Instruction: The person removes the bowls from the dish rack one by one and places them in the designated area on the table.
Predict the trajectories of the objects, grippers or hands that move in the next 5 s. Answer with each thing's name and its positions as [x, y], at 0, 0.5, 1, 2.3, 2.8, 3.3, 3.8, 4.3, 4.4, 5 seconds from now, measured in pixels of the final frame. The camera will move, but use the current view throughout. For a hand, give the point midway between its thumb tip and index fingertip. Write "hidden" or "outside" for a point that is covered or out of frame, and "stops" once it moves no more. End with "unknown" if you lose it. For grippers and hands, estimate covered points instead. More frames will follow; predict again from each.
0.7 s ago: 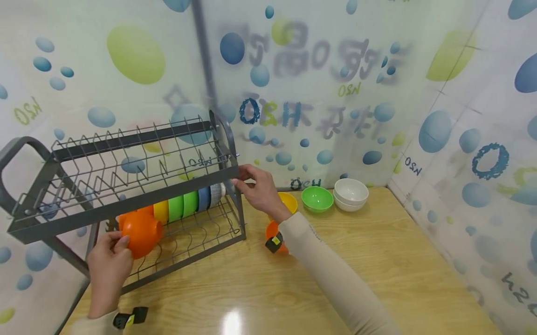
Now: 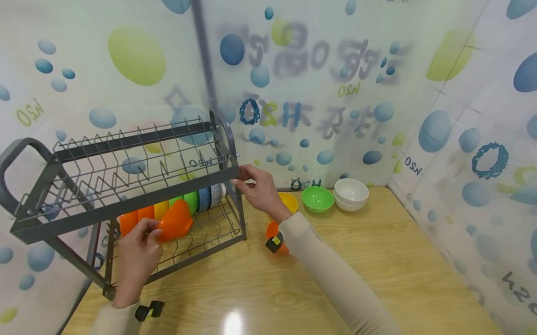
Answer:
orange plastic bowl: [175, 221] [199, 218] [215, 218] [255, 222] [262, 220] [269, 216] [278, 222] [282, 228] [283, 229] [284, 232]
left hand: [154, 227] [175, 226] [194, 230] [231, 236] [244, 234] [234, 203] [229, 186] [235, 182] stops
right hand: [228, 177] [227, 176] [233, 178] [266, 242] [270, 240] [277, 237] [283, 241] [287, 246] stops

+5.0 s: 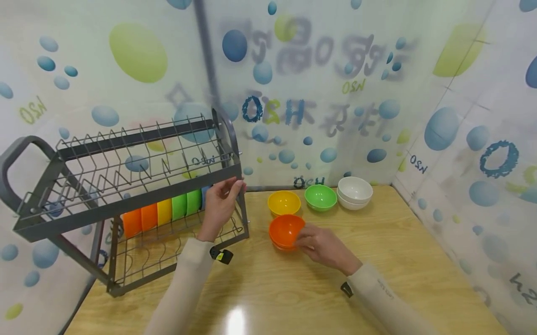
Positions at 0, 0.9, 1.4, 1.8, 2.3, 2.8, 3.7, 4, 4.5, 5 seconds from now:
left hand: [238, 181] [238, 181] [238, 182] [238, 181] [232, 182] [194, 183] [124, 205] [119, 210] [117, 218] [117, 221]
right hand: [291, 248] [289, 248] [274, 233] [261, 216] [247, 195] [237, 178] [230, 175] stops

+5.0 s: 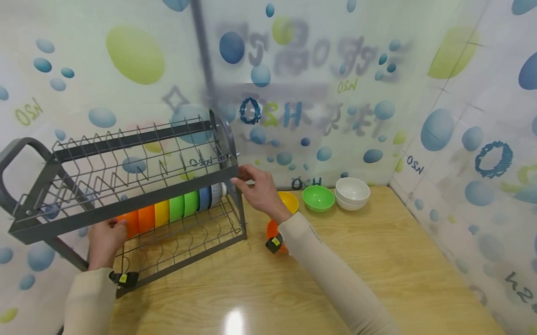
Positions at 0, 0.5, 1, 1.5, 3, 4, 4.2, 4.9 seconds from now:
orange plastic bowl: [128, 222] [122, 214] [118, 202] [138, 194] [204, 207] [254, 227] [261, 231] [269, 223]
left hand: [114, 222] [104, 226] [98, 221] [109, 209] [185, 226] [233, 243] [239, 245] [250, 230]
right hand: [228, 176] [228, 176] [228, 176] [228, 176] [240, 183] [262, 242] [267, 247] [279, 238]

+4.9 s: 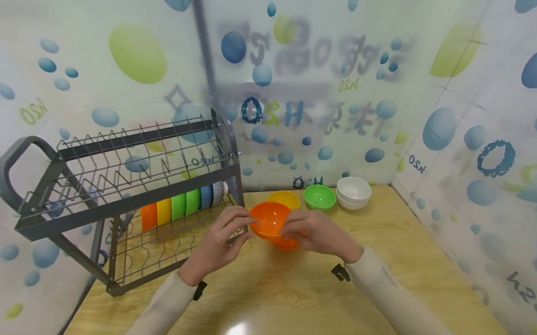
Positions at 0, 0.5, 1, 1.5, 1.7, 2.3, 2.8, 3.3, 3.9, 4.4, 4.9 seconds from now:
orange plastic bowl: [270, 221] [279, 214] [283, 216] [285, 222] [286, 224] [285, 229] [284, 229] [277, 230] stops
left hand: [251, 229] [231, 200] [232, 188] [237, 189] [237, 189] [237, 189] [237, 189] [237, 189] [237, 189] [234, 189] [203, 190]
right hand: [280, 237] [287, 231] [289, 232] [291, 237] [292, 240] [290, 245] [289, 245] [281, 241] [259, 222] [246, 197] [239, 184]

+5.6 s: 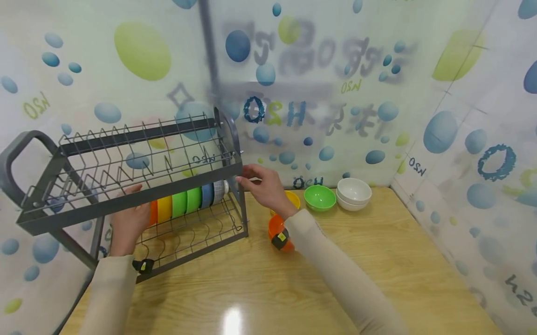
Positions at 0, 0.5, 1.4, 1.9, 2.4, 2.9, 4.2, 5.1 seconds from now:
orange plastic bowl: [153, 213] [153, 213] [148, 214] [142, 206] [137, 197] [146, 189] [202, 204] [225, 214]
left hand: [140, 187] [138, 198] [132, 209] [127, 213] [115, 208] [118, 212] [178, 222] [199, 231]
right hand: [232, 175] [233, 176] [233, 176] [233, 177] [233, 176] [232, 176] [233, 177] [246, 207]

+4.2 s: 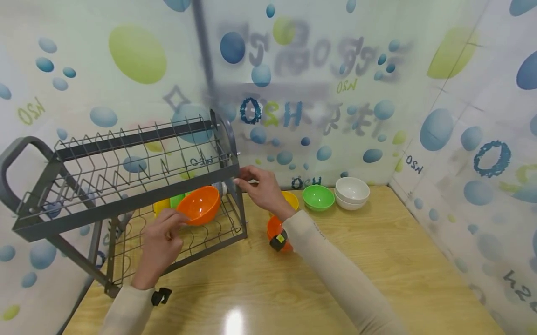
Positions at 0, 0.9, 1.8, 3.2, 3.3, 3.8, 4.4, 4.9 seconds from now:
orange plastic bowl: [199, 207] [222, 216] [251, 229] [282, 211] [284, 210] [287, 217] [286, 225] [286, 228]
left hand: [176, 224] [197, 233] [225, 242] [227, 201] [226, 198] [232, 191] [236, 194] [236, 194]
right hand: [230, 178] [244, 208] [265, 245] [293, 230] [294, 229] [295, 233] [293, 241] [291, 243]

